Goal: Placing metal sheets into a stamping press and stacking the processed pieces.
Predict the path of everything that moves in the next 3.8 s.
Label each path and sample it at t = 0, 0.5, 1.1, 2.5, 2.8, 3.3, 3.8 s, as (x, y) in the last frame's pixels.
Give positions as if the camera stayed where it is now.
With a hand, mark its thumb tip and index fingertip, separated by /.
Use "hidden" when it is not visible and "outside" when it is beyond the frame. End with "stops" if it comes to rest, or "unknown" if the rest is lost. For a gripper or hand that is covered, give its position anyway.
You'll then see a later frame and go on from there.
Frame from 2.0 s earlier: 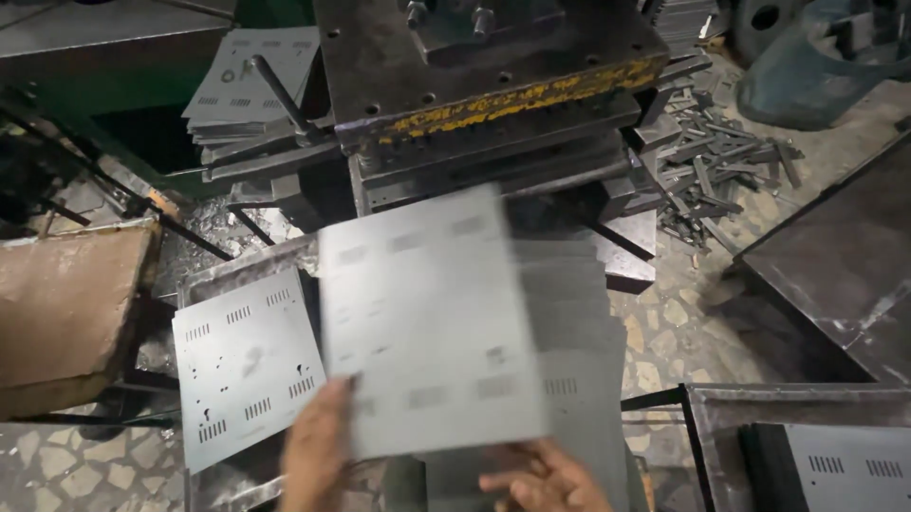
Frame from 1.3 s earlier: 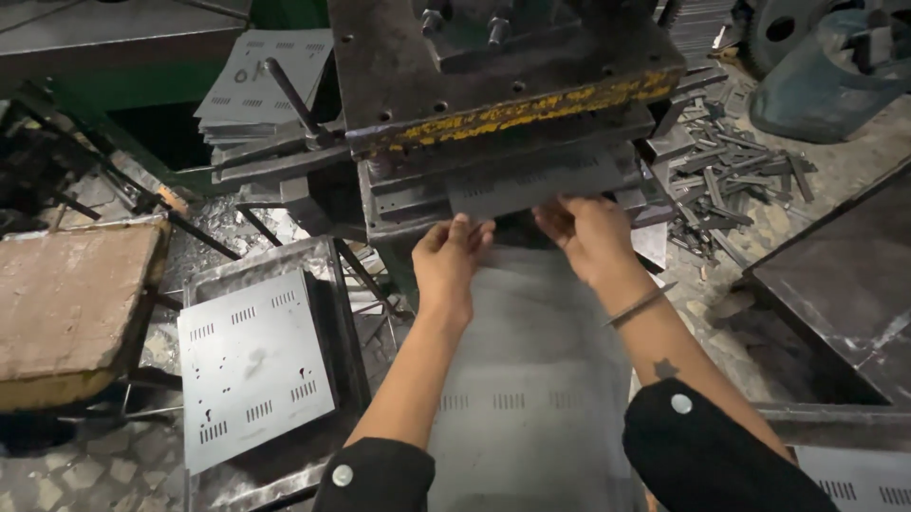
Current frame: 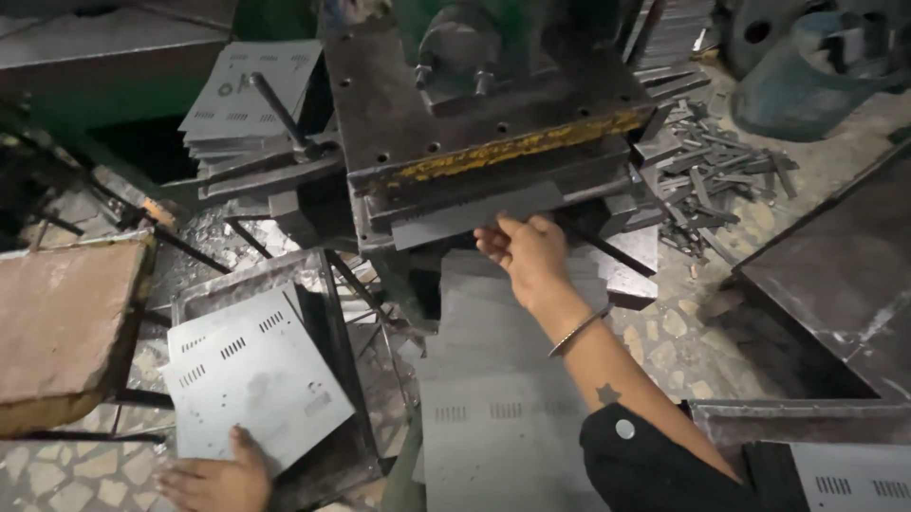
slotted gray metal sheet: (477, 216) (478, 266) (479, 479) stops
slotted gray metal sheet: (259, 391) (233, 428) (490, 298) (469, 210) (461, 212) (461, 207) (468, 207)
left hand: (235, 428)/(173, 463) (495, 497)/(476, 498) (419, 338)/(426, 327) (395, 264)/(406, 265) (364, 350)/(380, 341) (360, 404)/(376, 393) (368, 404)/(386, 400)
right hand: (506, 217)/(514, 227) (533, 337)/(512, 348) (554, 411)/(533, 396) (523, 213)/(523, 216) (519, 217)/(514, 217) (519, 210)/(515, 213) (524, 215)/(522, 213)

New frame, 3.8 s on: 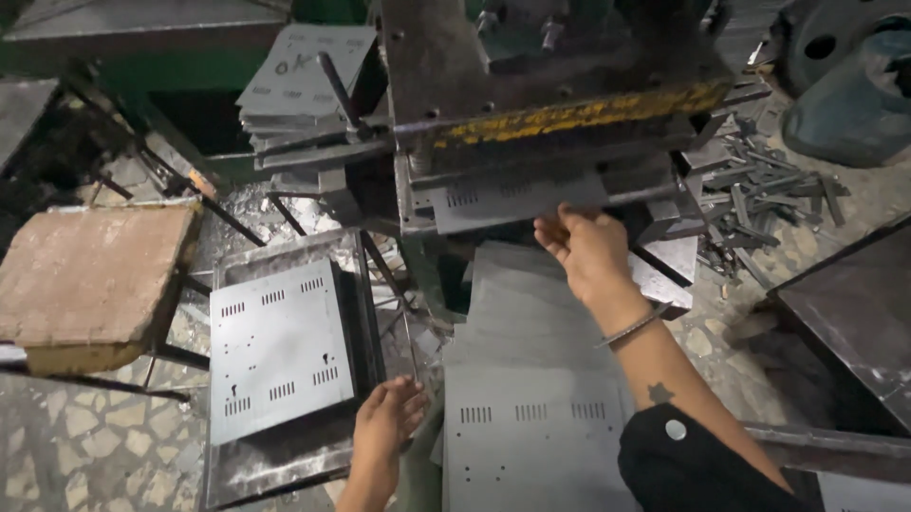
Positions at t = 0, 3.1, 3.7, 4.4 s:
slotted gray metal sheet: (518, 199) (522, 447) (547, 458) (547, 458)
slotted gray metal sheet: (279, 350) (265, 397) (596, 254) (576, 199)
left hand: (396, 383)/(412, 382) (215, 452)/(237, 446) (500, 275)/(501, 275) (485, 226)/(496, 234)
right hand: (567, 214)/(564, 213) (569, 486)/(547, 484) (602, 292)/(598, 304) (581, 205)/(586, 212)

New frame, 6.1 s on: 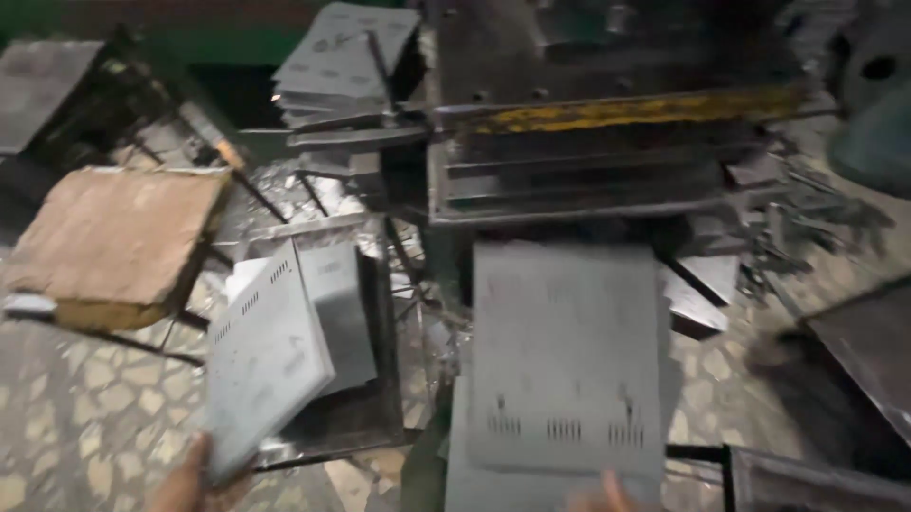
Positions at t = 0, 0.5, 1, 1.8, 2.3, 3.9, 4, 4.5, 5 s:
slotted gray metal sheet: (563, 337) (541, 456) (597, 467) (597, 467) (597, 467) hidden hidden hidden hidden
slotted gray metal sheet: (265, 356) (242, 366) (487, 321) (618, 197) (583, 201) (583, 461) (558, 459) stops
slotted gray metal sheet: hidden (311, 374) (311, 374) (311, 374) (311, 374) (417, 355) (509, 345) (619, 210) (582, 201)
left hand: (201, 436)/(229, 447) (178, 445)/(178, 439) (376, 400)/(392, 377) (535, 225)/(541, 227) (497, 228)/(511, 230) (342, 393)/(346, 406) (424, 368)/(431, 376) (535, 233)/(538, 238) (495, 226)/(505, 229)

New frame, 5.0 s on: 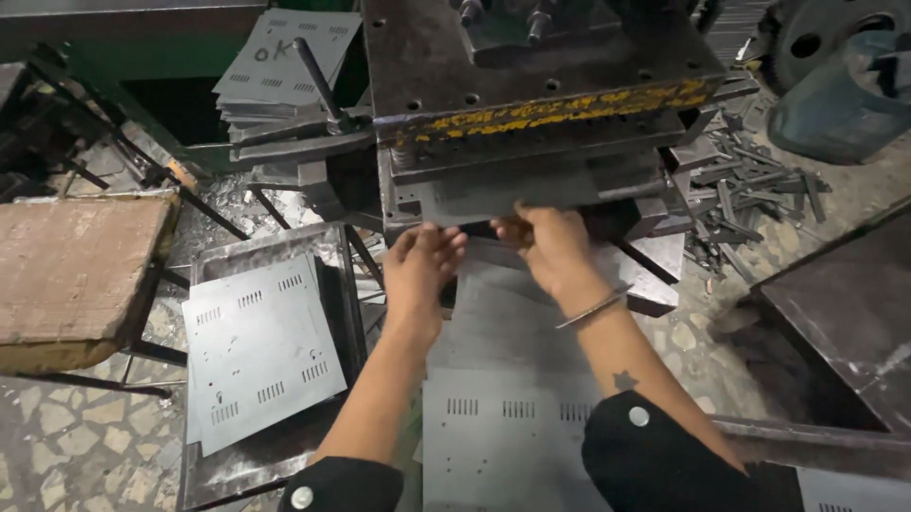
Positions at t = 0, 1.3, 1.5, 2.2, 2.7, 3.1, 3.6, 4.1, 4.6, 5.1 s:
slotted gray metal sheet: (510, 191) (510, 434) (510, 467) (510, 467) (510, 467) (510, 467) hidden hidden hidden hidden
bundle of slotted metal sheets: hidden hidden hidden (521, 420) (531, 419) (556, 468) outside outside outside (699, 490)
left hand: (426, 224)/(438, 226) (331, 421)/(347, 412) (381, 371)/(389, 362) (493, 278)/(482, 276) (513, 277)/(488, 272) (520, 287)/(506, 288) (538, 405)/(497, 458) (364, 468)/(375, 446) (448, 469)/(426, 448) (486, 403)/(448, 327)

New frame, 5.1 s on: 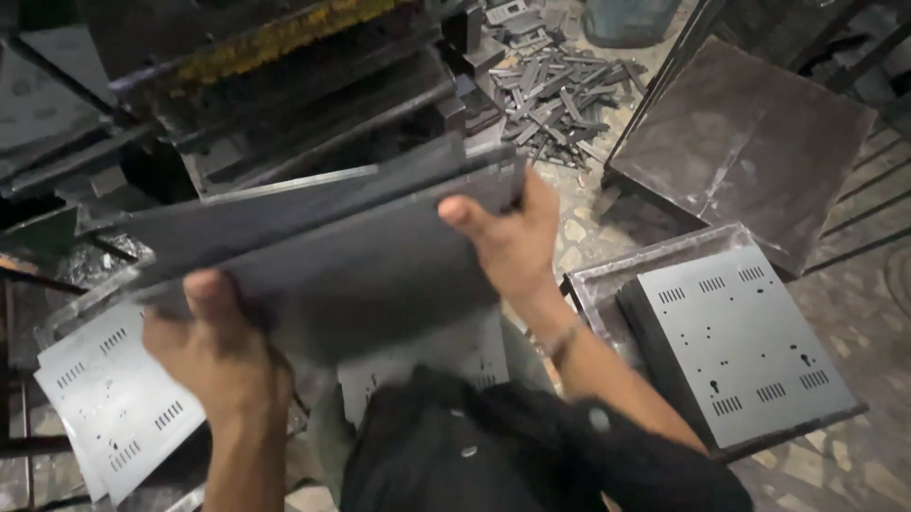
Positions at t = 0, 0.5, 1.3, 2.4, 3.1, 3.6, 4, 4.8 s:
bundle of slotted metal sheets: (349, 270) (339, 250) (342, 250) (371, 298) (380, 316) (445, 283) (684, 305) (724, 346)
left hand: (203, 287)/(214, 259) (305, 269)/(145, 196) (307, 285)/(216, 202) (309, 343)/(293, 256) (345, 346)/(310, 305) (380, 255)/(382, 266) (642, 238)/(600, 266) (661, 328)/(630, 335)
right hand: (440, 212)/(471, 188) (474, 229)/(442, 110) (472, 215)/(455, 123) (465, 335)/(505, 160) (464, 319)/(466, 259) (495, 250)/(519, 287) (722, 250)/(735, 282) (768, 330)/(792, 335)

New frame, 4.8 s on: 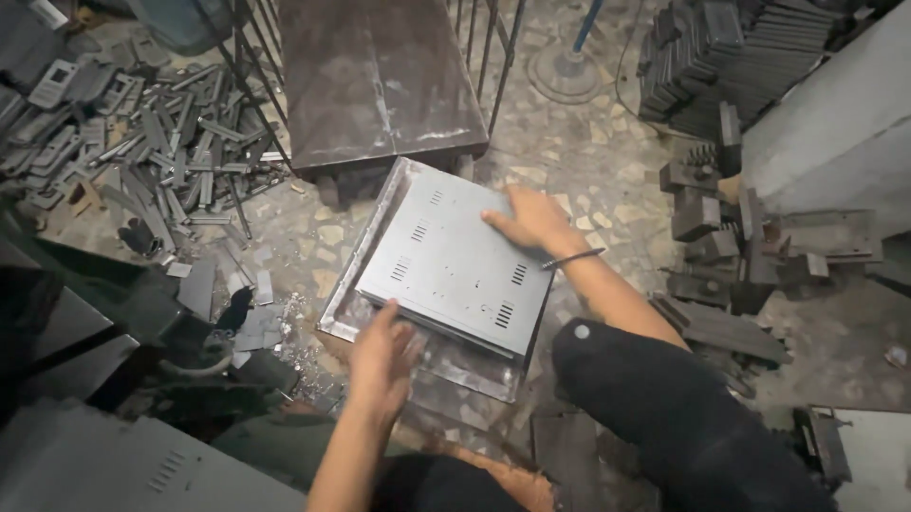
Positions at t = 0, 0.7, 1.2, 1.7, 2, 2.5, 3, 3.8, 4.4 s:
bundle of slotted metal sheets: (458, 259) (478, 257) (442, 238) (450, 246) (468, 257) (471, 261) (494, 257) (500, 233) (500, 233)
bundle of slotted metal sheets: (135, 466) (135, 466) (135, 466) (135, 466) (135, 466) (135, 466) (135, 466) (135, 466) outside
left hand: (395, 298)/(395, 312) (400, 253)/(385, 264) (359, 253)/(344, 250) (457, 338)/(464, 334) (510, 333)/(527, 328) (506, 332)/(503, 342) (447, 256)/(437, 271) (247, 482)/(270, 442) outside
right hand: (485, 212)/(506, 197) (545, 279)/(546, 286) (505, 277)/(514, 275) (500, 204)/(522, 209) (525, 206)/(545, 237) (526, 208)/(536, 221) (485, 192)/(496, 187) (414, 280)/(406, 254) (188, 424)/(217, 389)

